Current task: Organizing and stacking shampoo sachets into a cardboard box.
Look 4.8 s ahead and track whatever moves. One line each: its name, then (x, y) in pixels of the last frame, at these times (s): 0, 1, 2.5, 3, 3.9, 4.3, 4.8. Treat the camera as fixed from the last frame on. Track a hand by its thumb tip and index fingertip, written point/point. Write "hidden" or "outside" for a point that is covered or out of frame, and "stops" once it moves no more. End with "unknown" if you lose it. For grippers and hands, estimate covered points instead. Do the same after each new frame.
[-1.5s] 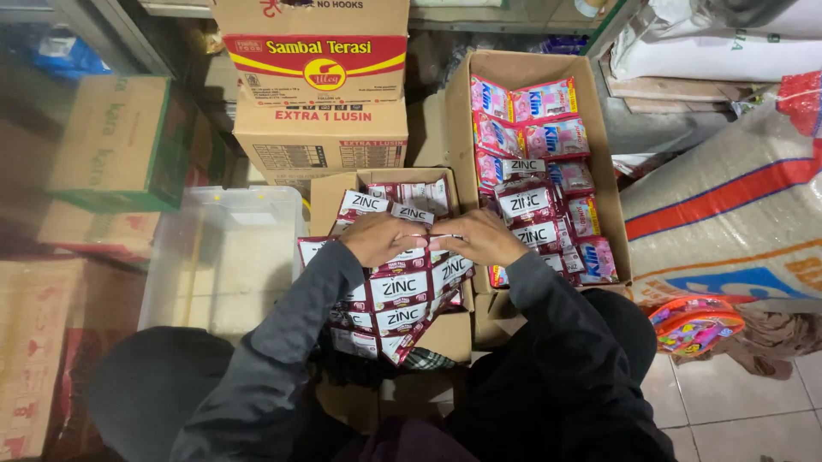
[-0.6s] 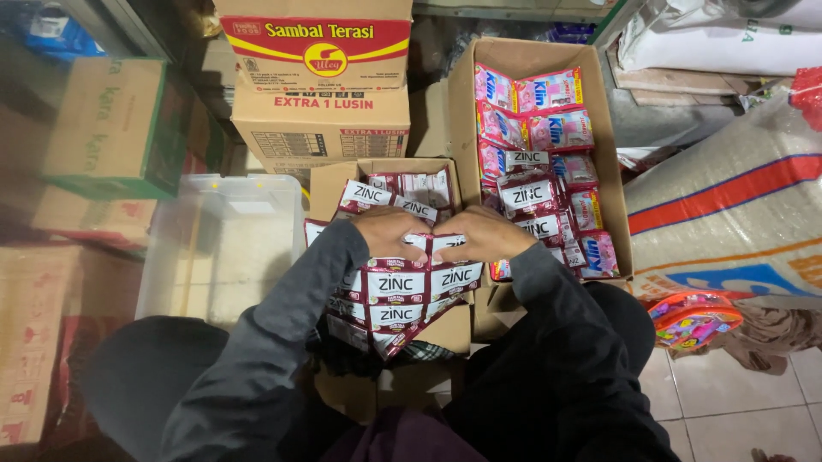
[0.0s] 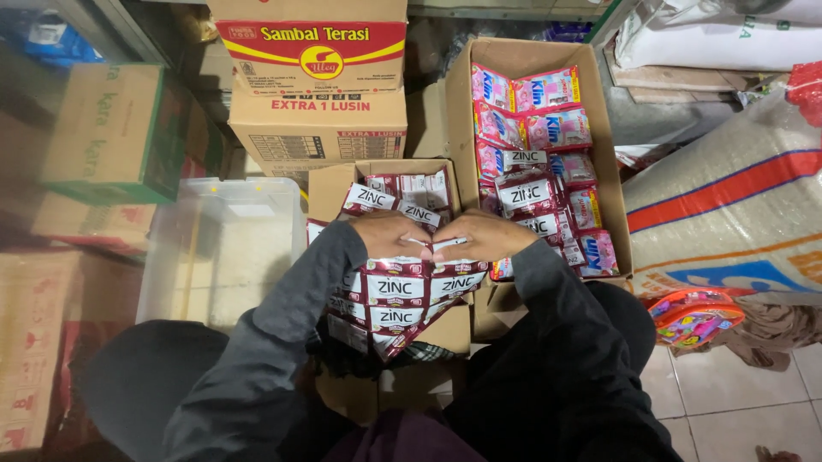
maroon ZINC shampoo sachet strip: (457, 276) (458, 258) (440, 280) (438, 265) (432, 255) (437, 257) (432, 266)
maroon ZINC shampoo sachet strip: (349, 290) (348, 283) (342, 260) (345, 261) (351, 255) (335, 224) (356, 235)
maroon ZINC shampoo sachet strip: (396, 287) (389, 276) (383, 283) (383, 275) (382, 258) (377, 223) (395, 263)
left hand: (428, 255)/(425, 254) (412, 237)/(418, 236) (400, 263)/(398, 249) (393, 249)/(379, 250) (381, 232)/(381, 213) (431, 280)/(430, 222) (411, 261)/(406, 243)
right hand: (436, 260)/(428, 252) (441, 232)/(433, 196) (435, 270)/(418, 247) (430, 250)/(423, 205) (421, 292)/(416, 233) (422, 264)/(431, 239) (427, 261)/(428, 252)

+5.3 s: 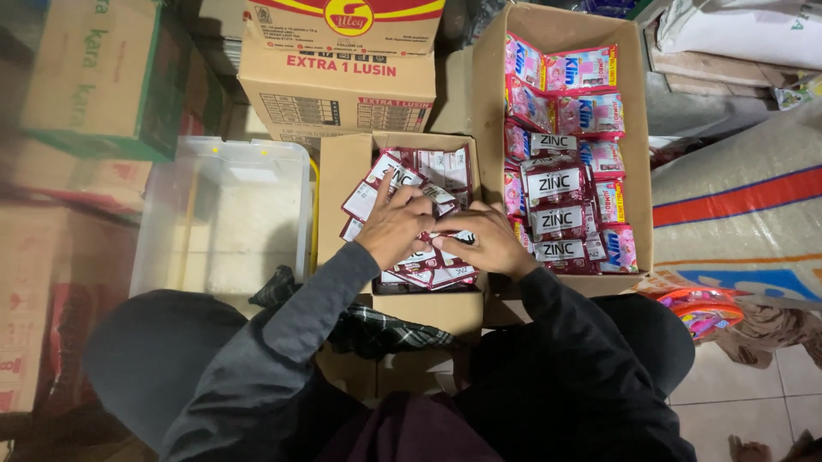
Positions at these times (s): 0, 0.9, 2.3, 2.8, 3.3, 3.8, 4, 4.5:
maroon ZINC shampoo sachet strip: (451, 250) (451, 238) (439, 217) (710, 153) (577, 191) (577, 199) stops
maroon ZINC shampoo sachet strip: (370, 212) (366, 212) (368, 215) (375, 219) (384, 185) (389, 205) (387, 207) (396, 202)
maroon ZINC shampoo sachet strip: (411, 246) (408, 244) (402, 244) (428, 222) (431, 212) (424, 220) (425, 225) (454, 211)
left hand: (428, 249)/(425, 230) (426, 251)/(422, 238) (348, 236)/(347, 227) (355, 225)/(357, 213) (432, 271)/(447, 261) (395, 185)/(390, 150) (395, 176)/(386, 151) (366, 243)/(386, 248)
right hand: (439, 245)/(435, 235) (444, 245)/(442, 224) (471, 225)/(448, 189) (782, 159)/outside (564, 219)/(557, 168) (439, 228)/(435, 200) (439, 238)/(436, 203) (442, 254)/(438, 234)

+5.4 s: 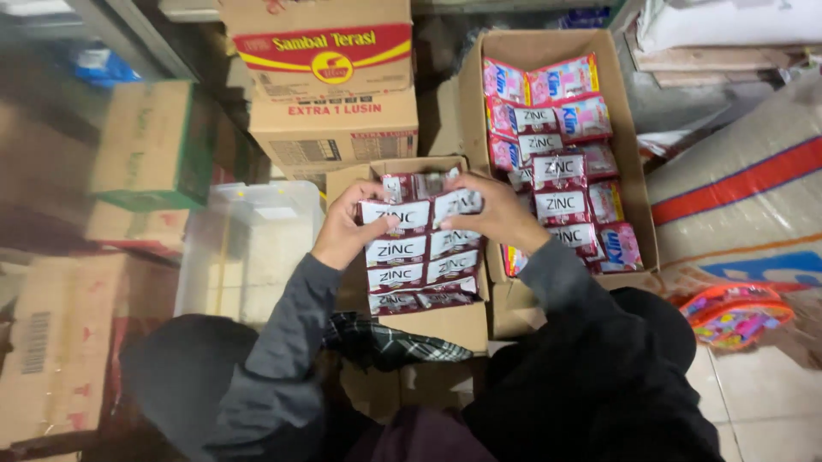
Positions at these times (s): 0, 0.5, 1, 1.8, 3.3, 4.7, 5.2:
maroon ZINC shampoo sachet strip: (394, 249) (387, 227) (357, 211) (374, 226) (356, 217) (389, 233) (390, 247)
maroon ZINC shampoo sachet strip: (455, 239) (455, 226) (465, 199) (444, 233) (457, 213) (450, 226) (444, 244)
left hand: (400, 223)/(388, 191) (388, 192)/(391, 184) (336, 173)/(351, 174) (295, 153)/(315, 155) (323, 180)/(338, 178) (390, 213)/(367, 178) (393, 227)/(390, 214)
right hand: (439, 229)/(445, 191) (441, 210)/(439, 196) (521, 154)/(478, 135) (443, 241)/(434, 221) (469, 172)/(492, 126) (454, 223)/(450, 175) (445, 223)/(446, 214)

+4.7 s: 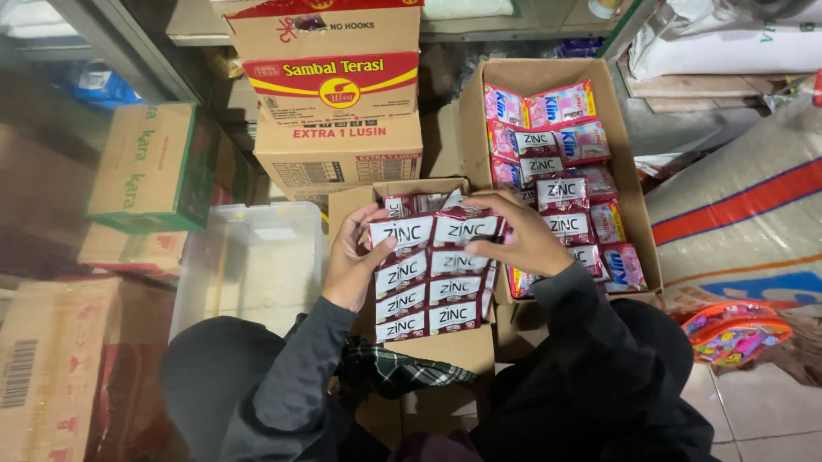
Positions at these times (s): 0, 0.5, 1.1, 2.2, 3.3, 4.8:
maroon ZINC shampoo sachet strip: (401, 261) (401, 274) (391, 263) (408, 276) (407, 286) (389, 272)
maroon ZINC shampoo sachet strip: (462, 254) (454, 271) (464, 263) (462, 275) (455, 283) (458, 273)
left hand: (402, 241)/(379, 206) (404, 254)/(401, 241) (380, 222)/(391, 229) (420, 281)/(416, 222) (420, 280)/(427, 276) (397, 259)/(396, 258)
right hand: (466, 251)/(462, 204) (456, 250)/(455, 241) (460, 244)/(459, 234) (457, 265)/(450, 254) (449, 279)/(437, 272) (458, 256)/(456, 225)

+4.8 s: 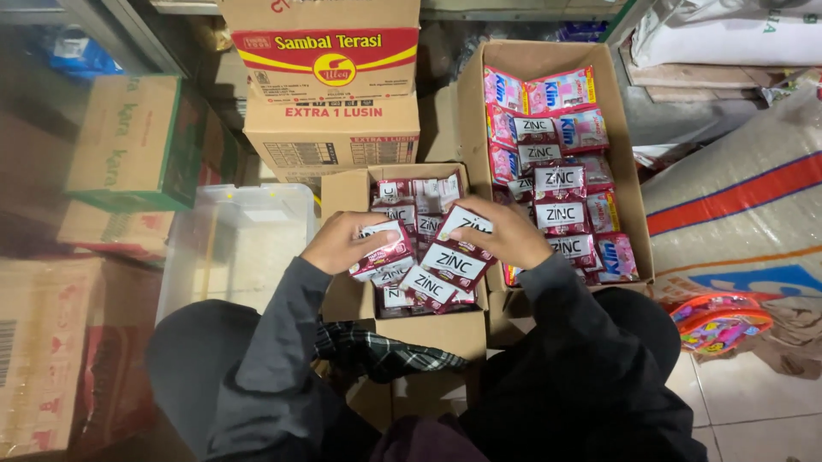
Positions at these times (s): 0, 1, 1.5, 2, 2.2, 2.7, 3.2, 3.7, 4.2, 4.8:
maroon ZINC shampoo sachet strip: (384, 252) (403, 267) (403, 254) (400, 243) (406, 239) (478, 157) (542, 199) (528, 210) stops
maroon ZINC shampoo sachet strip: (455, 254) (450, 274) (447, 258) (444, 238) (449, 235) (579, 150) (591, 196) (604, 202) stops
wide sheet of ZINC shampoo sachets: hidden hidden hidden hidden hidden (462, 222) (462, 222) (431, 230) (422, 237) (466, 200)
left hand: (393, 238)/(392, 237) (395, 250)/(399, 244) (405, 270)/(402, 222) (407, 257)/(404, 195) (412, 248)/(404, 208) (471, 155)/(450, 120) (551, 250)/(537, 190) (444, 274)/(441, 236) (416, 280)/(410, 264) (395, 303)/(449, 309)
right hand: (455, 236)/(454, 205) (457, 250)/(437, 240) (443, 274)/(436, 220) (448, 288)/(429, 244) (452, 259)/(440, 240) (573, 181)/(593, 144) (594, 220)/(619, 197) (466, 242)/(453, 229) (443, 269)/(445, 245) (489, 218)/(493, 197)

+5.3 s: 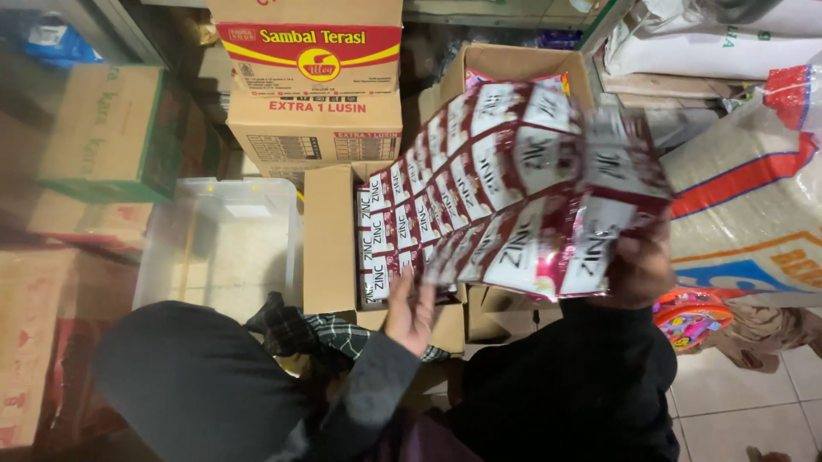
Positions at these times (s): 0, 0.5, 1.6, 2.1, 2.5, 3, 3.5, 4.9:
wide sheet of ZINC shampoo sachets: (507, 193) (561, 226) (376, 257) (364, 256) (363, 262) (349, 245) (363, 240) (364, 261)
left hand: (406, 267)/(401, 270) (382, 244)/(390, 244) (303, 290)/(286, 271) unknown
right hand: (616, 261)/(632, 188) (759, 277)/(765, 248) (452, 281)/(453, 268) (408, 250)/(410, 228) (402, 261)/(408, 240) (416, 280)/(409, 260) (412, 275)/(404, 270) (415, 291)/(412, 276)

